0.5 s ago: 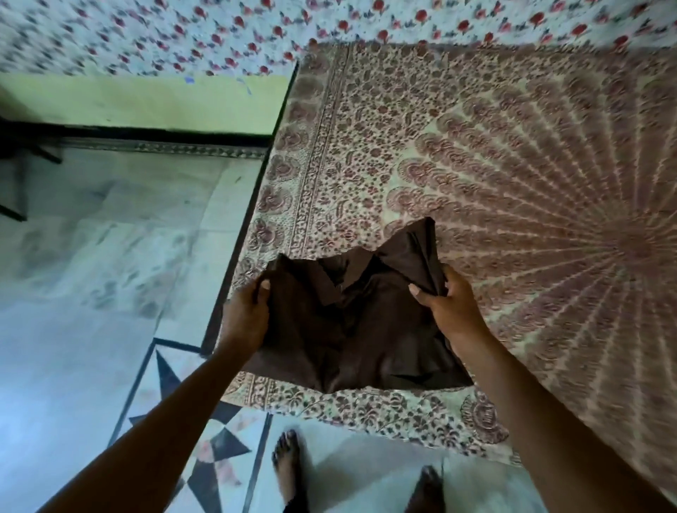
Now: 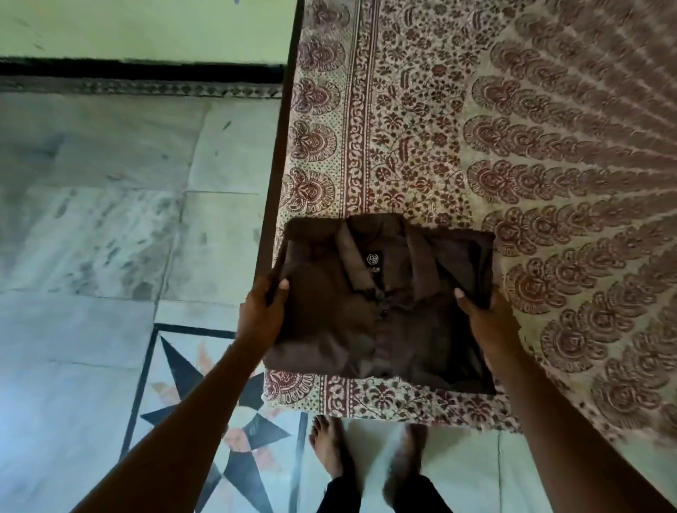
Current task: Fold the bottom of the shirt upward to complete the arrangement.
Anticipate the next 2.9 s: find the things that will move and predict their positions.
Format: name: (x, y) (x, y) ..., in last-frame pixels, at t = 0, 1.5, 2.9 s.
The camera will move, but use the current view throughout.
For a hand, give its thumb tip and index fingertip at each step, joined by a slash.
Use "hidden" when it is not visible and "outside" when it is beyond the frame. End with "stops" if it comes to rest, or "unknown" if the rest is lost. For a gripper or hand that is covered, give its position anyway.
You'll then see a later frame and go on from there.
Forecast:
left hand: (288, 279)/(281, 275) (297, 267)/(293, 266) (344, 323)/(321, 278)
right hand: (454, 285)/(465, 277) (463, 262)/(470, 258) (436, 338)/(482, 307)

